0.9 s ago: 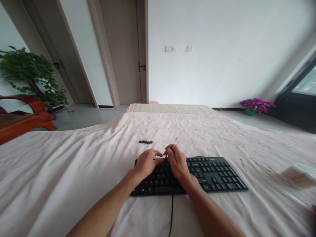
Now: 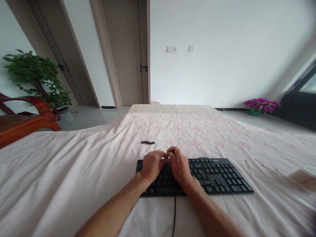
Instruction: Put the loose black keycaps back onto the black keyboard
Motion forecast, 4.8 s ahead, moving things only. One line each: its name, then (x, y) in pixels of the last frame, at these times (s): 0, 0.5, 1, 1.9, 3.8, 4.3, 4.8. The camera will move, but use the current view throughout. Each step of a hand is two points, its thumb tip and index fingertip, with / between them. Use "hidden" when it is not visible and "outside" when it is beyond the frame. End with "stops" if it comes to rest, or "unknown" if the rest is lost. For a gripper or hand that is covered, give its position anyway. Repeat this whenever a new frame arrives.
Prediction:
wire keycap puller: (172, 151) (178, 149) (179, 148) (169, 149) (160, 153) stops
small black keycap: hidden (167, 160) (158, 140) (156, 143) stops
left hand: (168, 159)/(167, 159) (167, 161)/(169, 159) (158, 142)/(160, 141) (156, 148)/(157, 149) unknown
right hand: (171, 153)/(168, 152) (179, 147)/(175, 147) (180, 146)/(176, 146) (166, 150)/(164, 149) outside outside outside

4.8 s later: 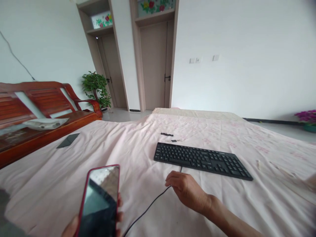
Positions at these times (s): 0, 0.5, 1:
smartphone in red case: (100, 203) (163, 158) (170, 159)
left hand: (91, 197)/(120, 194) (154, 150)/(173, 154) (162, 154)/(178, 161)
right hand: (176, 185)/(165, 188) (195, 168)/(187, 166) (182, 184)/(174, 171)

